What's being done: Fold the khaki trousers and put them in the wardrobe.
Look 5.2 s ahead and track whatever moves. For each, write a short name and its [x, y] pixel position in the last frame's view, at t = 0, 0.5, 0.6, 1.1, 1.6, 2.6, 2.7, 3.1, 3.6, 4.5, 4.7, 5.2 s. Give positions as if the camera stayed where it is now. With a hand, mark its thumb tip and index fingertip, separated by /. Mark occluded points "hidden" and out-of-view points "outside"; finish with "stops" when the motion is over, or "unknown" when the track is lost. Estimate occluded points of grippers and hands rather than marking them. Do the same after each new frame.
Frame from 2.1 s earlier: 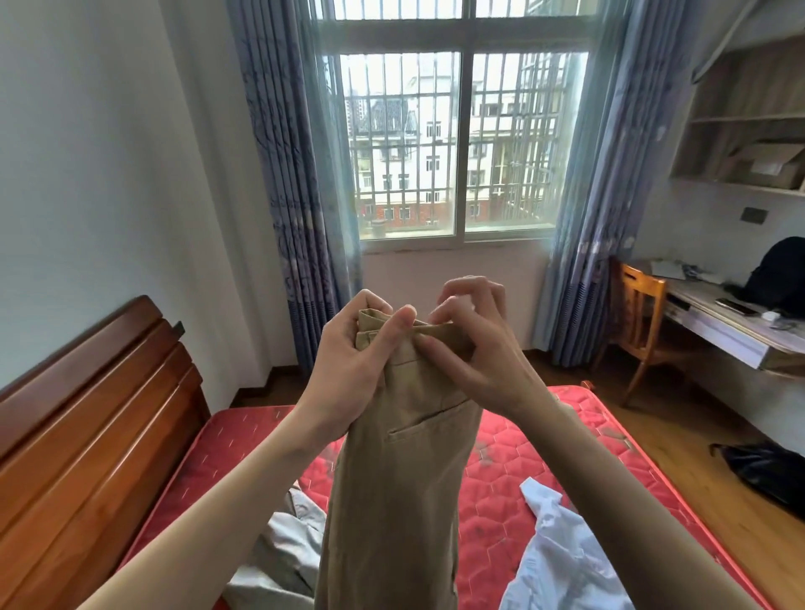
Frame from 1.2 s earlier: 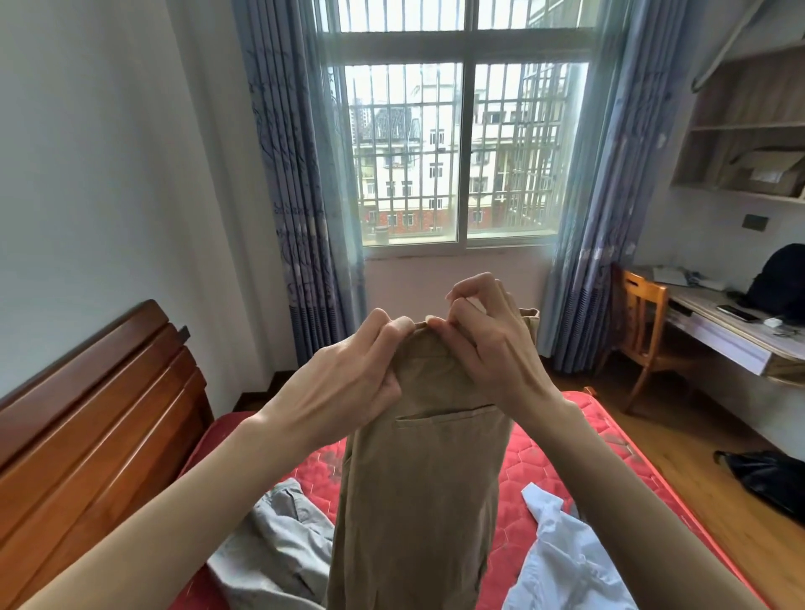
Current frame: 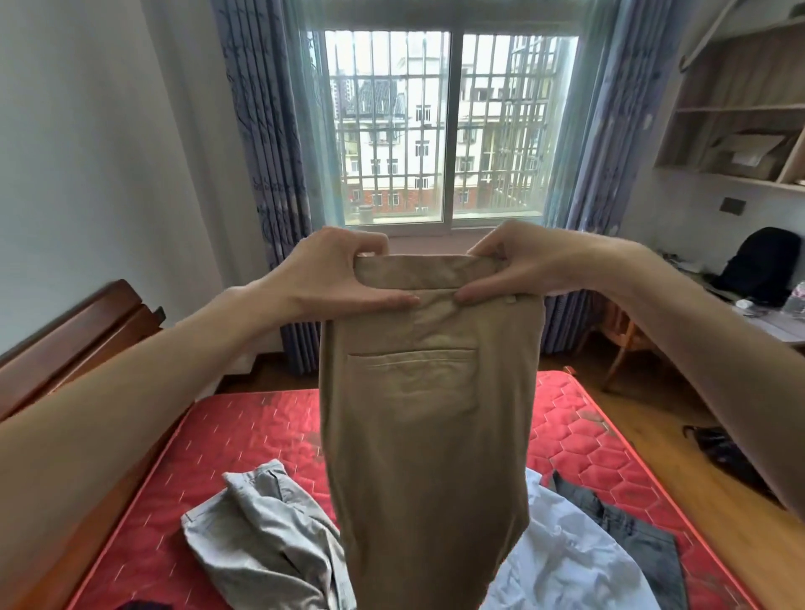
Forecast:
khaki trousers: [430, 434] [429, 368] [426, 356] [439, 321] [444, 512] outside outside outside outside outside outside outside
left hand: [417, 297]/[383, 285] [390, 263]/[381, 258] [383, 239]/[388, 231] [390, 259]/[401, 247] outside/[416, 591] outside outside outside outside outside outside outside
right hand: [457, 297]/[459, 292] [440, 238]/[451, 244] [444, 221]/[449, 226] [476, 252]/[480, 254] outside/[474, 588] outside outside outside outside outside outside outside

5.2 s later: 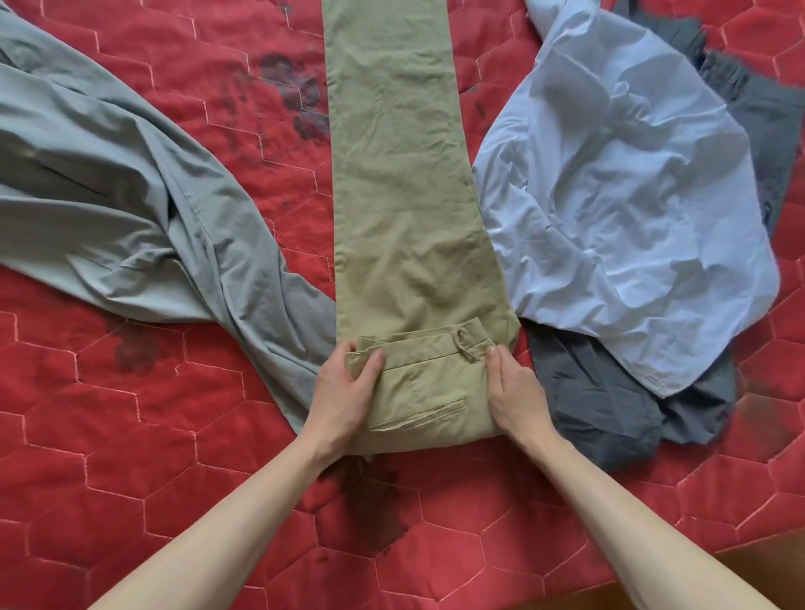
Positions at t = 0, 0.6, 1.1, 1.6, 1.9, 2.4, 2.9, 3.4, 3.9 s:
khaki trousers: [413, 245] [409, 230] [410, 221] [408, 210] [406, 210] [420, 236] [418, 245] [418, 246] [418, 210]
left hand: [383, 349]/[379, 353] [417, 439]/[422, 374] [403, 446]/[416, 356] [411, 445]/[414, 363] [411, 444]/[406, 378] [363, 458]/[400, 401] [390, 447]/[408, 402] [352, 453]/[390, 400] [375, 291]/[365, 282]
right hand: [490, 348]/[490, 368] [510, 351]/[508, 368] [440, 391]/[448, 345] [454, 441]/[435, 369] [486, 425]/[439, 368] [507, 486]/[472, 421] [537, 457]/[487, 403] [508, 407]/[479, 373] [496, 307]/[513, 297]

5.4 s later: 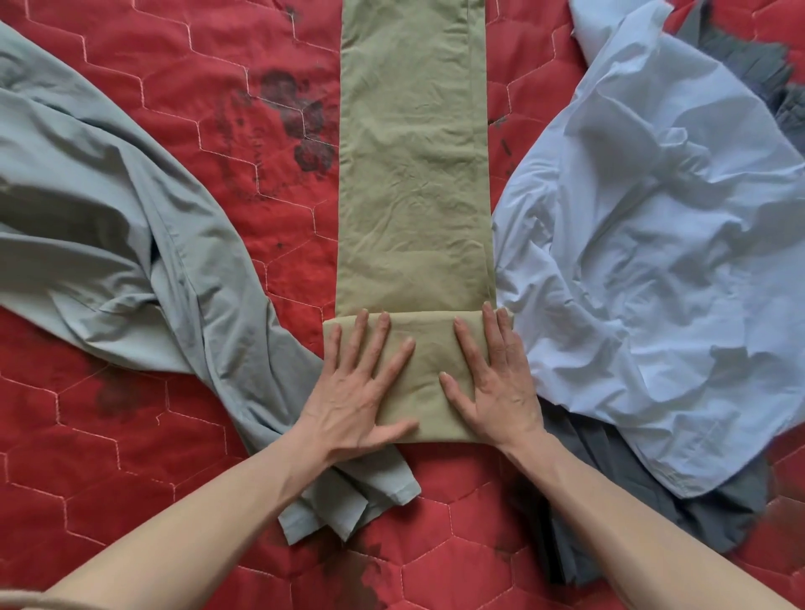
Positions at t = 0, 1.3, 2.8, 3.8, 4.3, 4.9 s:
khaki trousers: [415, 258] [437, 315] [426, 282] [425, 315] [408, 282] [408, 275]
left hand: [413, 418]/[406, 339] [384, 433]/[367, 403] [321, 322]/[322, 283] [339, 386]/[358, 340] [323, 299]/[321, 294] [329, 282]/[319, 274]
right hand: [446, 374]/[463, 320] [533, 429]/[552, 399] [513, 320]/[500, 276] [517, 381]/[504, 337] [483, 291]/[498, 266] [483, 274]/[513, 237]

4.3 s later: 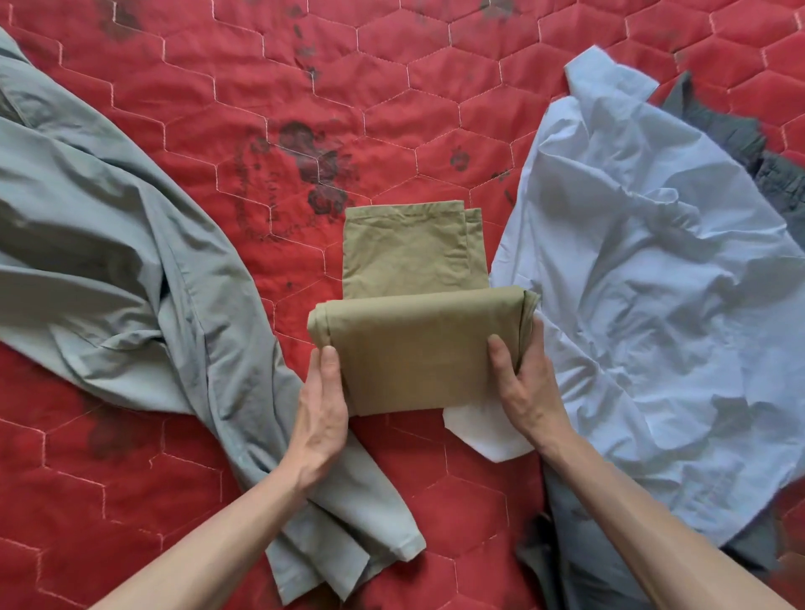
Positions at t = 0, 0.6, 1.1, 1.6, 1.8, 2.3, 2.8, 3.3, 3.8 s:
khaki trousers: [419, 327] [417, 319] [423, 320] [420, 317] [415, 293] [397, 269] [396, 280] [385, 246] hidden
left hand: [336, 344]/[329, 335] [339, 325]/[327, 315] [318, 349]/[364, 314] [326, 339]/[332, 311] [317, 309]/[323, 295] [348, 268]/[320, 290] [348, 255]/[330, 277] [200, 319]/[268, 316] unknown
right hand: [494, 339]/[506, 312] [490, 319]/[519, 284] [507, 353]/[496, 296] [508, 321]/[491, 311] [513, 276]/[481, 268] [458, 256]/[472, 273] [456, 251]/[467, 262] [632, 151]/[641, 179] unknown

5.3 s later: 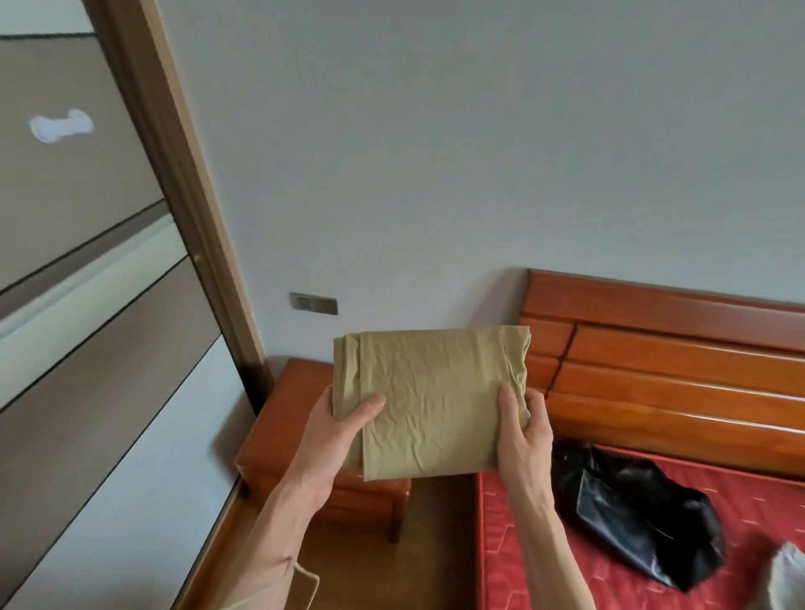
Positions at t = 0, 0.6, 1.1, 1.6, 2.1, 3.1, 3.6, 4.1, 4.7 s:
khaki trousers: [431, 402] [347, 290] [319, 255] [286, 238] [278, 239] [242, 253] [277, 280] [240, 248] [210, 252]
sliding wardrobe door with white latch: [94, 314] [94, 314] [94, 314] [94, 314] [24, 217] outside outside stops
plain brown and white sliding wardrobe door: hidden hidden hidden hidden hidden [67, 155] [29, 174] outside outside
left hand: [386, 399]/[370, 378] [318, 298]/[300, 286] [307, 266]/[279, 268] [203, 236]/[220, 239] [187, 242]/[187, 228] [146, 280]/[151, 254] unknown
right hand: [507, 385]/[498, 391] [393, 275]/[398, 281] [345, 244]/[342, 255] [306, 225]/[310, 233] [294, 226]/[301, 236] [259, 237]/[270, 248] [368, 260]/[371, 271] [256, 228]/[271, 239] [225, 235]/[238, 243]

